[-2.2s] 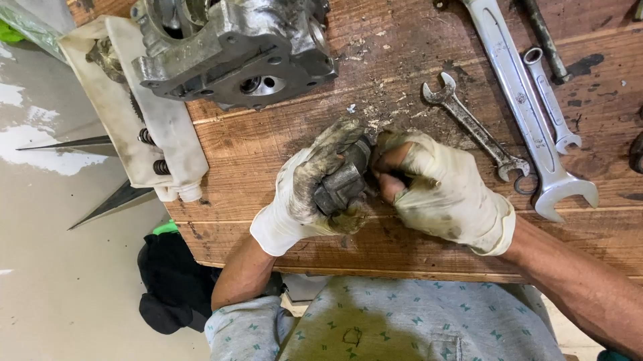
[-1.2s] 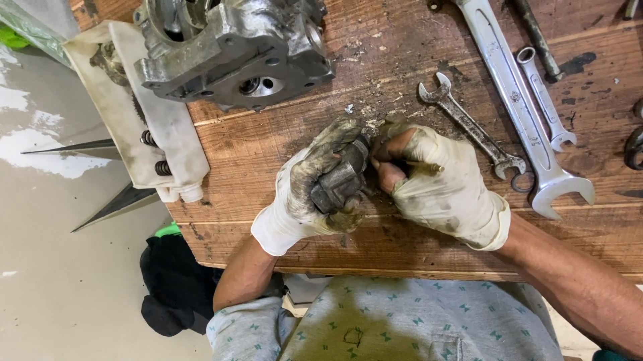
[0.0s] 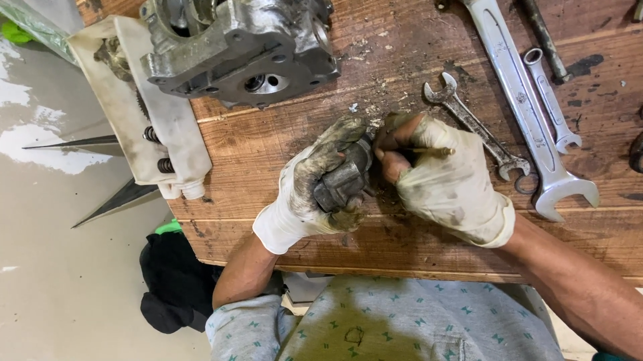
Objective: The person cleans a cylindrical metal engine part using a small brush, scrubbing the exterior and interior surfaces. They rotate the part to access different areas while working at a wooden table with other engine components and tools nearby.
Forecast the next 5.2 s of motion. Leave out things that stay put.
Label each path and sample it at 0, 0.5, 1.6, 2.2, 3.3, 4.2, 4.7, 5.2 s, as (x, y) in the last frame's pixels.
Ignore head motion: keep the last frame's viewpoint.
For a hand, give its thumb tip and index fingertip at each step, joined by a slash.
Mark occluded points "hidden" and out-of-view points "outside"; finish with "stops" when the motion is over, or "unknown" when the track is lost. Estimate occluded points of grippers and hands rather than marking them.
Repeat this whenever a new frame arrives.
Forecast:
dark cylindrical metal engine part: (344, 176) (343, 176) (342, 177) (342, 176) (342, 178) (367, 306) (343, 183) (351, 181)
thin brass-handled cleaning brush: (417, 150) (407, 166) (402, 186) (409, 162) (410, 151) (445, 145) (440, 165) (428, 166)
left hand: (358, 202)/(340, 153) (362, 209)/(353, 148) (365, 209)/(342, 154) (358, 198)/(346, 148) (358, 202)/(340, 154) (317, 290)/(358, 258) (352, 239)/(345, 145) (366, 208)/(347, 160)
right hand: (377, 169)/(380, 164) (389, 160)/(392, 158) (386, 177)/(383, 177) (386, 162)/(392, 159) (375, 142)/(393, 147) (394, 152)/(402, 149) (393, 165)/(407, 162) (396, 159)/(402, 157)

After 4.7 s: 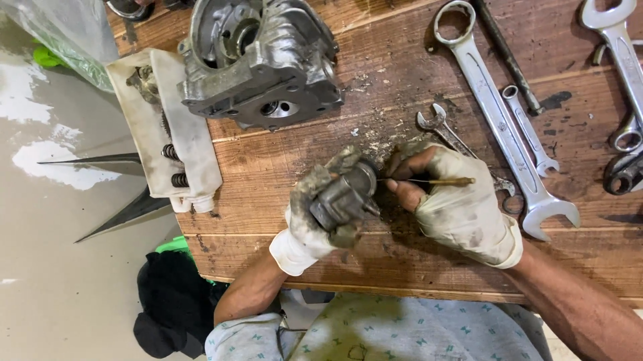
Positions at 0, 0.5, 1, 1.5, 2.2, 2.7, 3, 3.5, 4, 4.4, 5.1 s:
dark cylindrical metal engine part: (345, 197) (352, 194) (354, 197) (353, 199) (362, 195) (343, 184) (335, 178) stops
thin brass-handled cleaning brush: (432, 182) (421, 182) (412, 182) (410, 183) (432, 157) (421, 169) (407, 175) (402, 174) (387, 193) (388, 194) (390, 201)
left hand: (351, 249)/(347, 163) (365, 219)/(349, 174) (364, 222)/(349, 177) (367, 225)/(351, 175) (358, 232)/(353, 171) (323, 204)/(319, 154) (316, 190)/(318, 142) (309, 180)/(319, 132) (297, 182)/(320, 134) (296, 187)/(316, 133) (293, 197)/(314, 130)
right hand: (390, 181)/(403, 179) (393, 176)/(398, 174) (389, 172)/(392, 175) (386, 182)/(387, 178) (435, 160)/(424, 160) (396, 177)/(416, 166) (384, 178)/(401, 171) (377, 181)/(392, 175) (369, 190)/(387, 187) (369, 194)/(382, 189) (371, 198)/(381, 196)

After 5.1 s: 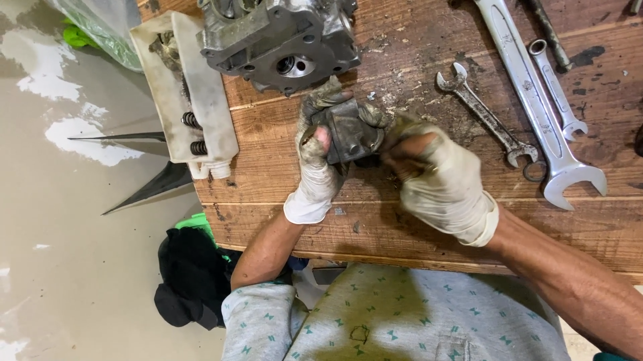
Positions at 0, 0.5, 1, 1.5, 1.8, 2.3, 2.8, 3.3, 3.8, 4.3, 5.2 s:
thin brass-handled cleaning brush: (407, 160) (406, 161) (406, 165) (410, 161) (410, 160) (414, 168) (407, 170) (401, 174) (420, 158) (419, 158) (407, 165)
left hand: (309, 151)/(331, 89) (315, 129)/(331, 90) (319, 127)/(341, 96) (320, 129)/(332, 93) (322, 127)/(337, 96) (316, 134)/(334, 95) (318, 130)/(341, 96) (319, 138)/(330, 94) (325, 146)/(339, 108) (324, 141)/(341, 106) (326, 126)/(334, 98)
right hand: (388, 159)/(398, 153) (380, 158)/(395, 153) (379, 159)/(395, 156) (382, 156)/(400, 150) (384, 157)/(400, 152) (388, 159)/(405, 157) (382, 160)/(395, 158) (378, 163)/(397, 164) (393, 157)/(412, 153) (393, 154)/(413, 151) (387, 151)/(392, 152)

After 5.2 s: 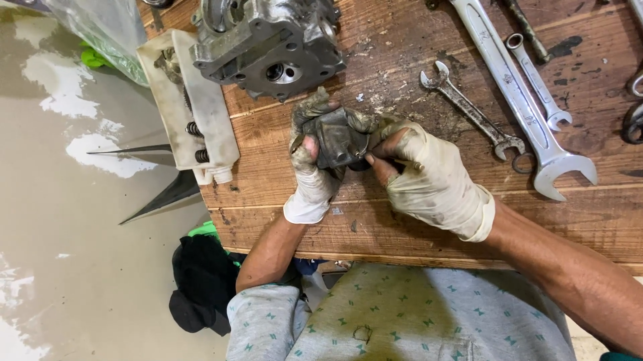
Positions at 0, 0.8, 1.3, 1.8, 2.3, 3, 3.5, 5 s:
dark cylindrical metal engine part: (338, 138) (338, 139) (330, 180) (331, 170) (342, 146) stops
thin brass-handled cleaning brush: (394, 161) (395, 164) (477, 155) (472, 139) (417, 156) (408, 163) (402, 168) (408, 153)
left hand: (316, 127)/(323, 101) (310, 131)/(321, 108) (298, 194)/(311, 138) (308, 193)/(294, 124) (345, 153)/(336, 117) (318, 140)/(325, 107) (340, 123)/(329, 110) (332, 115)/(330, 105)
right hand: (374, 149)/(379, 149) (368, 154)/(376, 157) (429, 146)/(448, 139) (431, 132)/(446, 123) (385, 157)/(392, 151) (387, 145)/(384, 150) (373, 157)/(377, 156) (380, 145)/(387, 145)

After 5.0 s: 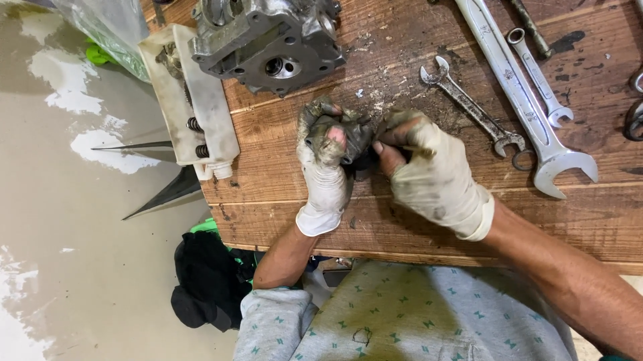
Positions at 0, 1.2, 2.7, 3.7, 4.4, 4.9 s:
dark cylindrical metal engine part: (340, 140) (342, 141) (346, 146) (342, 138) (350, 106) (350, 109)
thin brass-handled cleaning brush: (407, 150) (405, 164) (403, 175) (487, 119) (409, 129) (402, 132)
left hand: (331, 112)/(330, 102) (349, 127)/(320, 102) (334, 146)/(330, 110) (312, 125)/(334, 107) (354, 100)/(331, 80) (353, 99)/(322, 86)
right hand: (379, 142)/(386, 142) (379, 152)/(383, 150) (384, 173)/(388, 157) (444, 108)/(452, 104) (378, 116)/(382, 105) (378, 122)/(373, 114)

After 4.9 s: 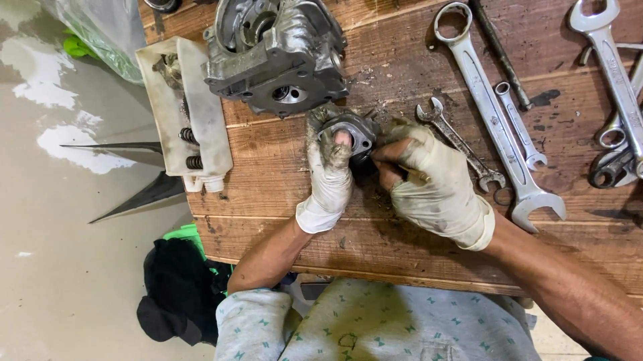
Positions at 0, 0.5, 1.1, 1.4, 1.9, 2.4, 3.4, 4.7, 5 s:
thin brass-handled cleaning brush: (404, 169) (405, 174) (399, 181) (404, 177) (404, 177) (404, 177) (405, 184) stops
left hand: (353, 128)/(323, 111) (355, 129)/(329, 113) (353, 130)/(322, 109) (348, 134)/(322, 115) (349, 137)/(317, 118) (352, 135)/(320, 117) (347, 139)/(311, 124) (358, 130)/(323, 111) (355, 128)/(315, 111)
right hand: (382, 157)/(379, 150) (382, 159)/(378, 156) (379, 166)/(375, 165) (385, 162)/(381, 161) (388, 164)/(380, 162) (386, 162)/(381, 158) (386, 168)/(381, 165) (387, 168)/(380, 168) (391, 163)/(381, 162)

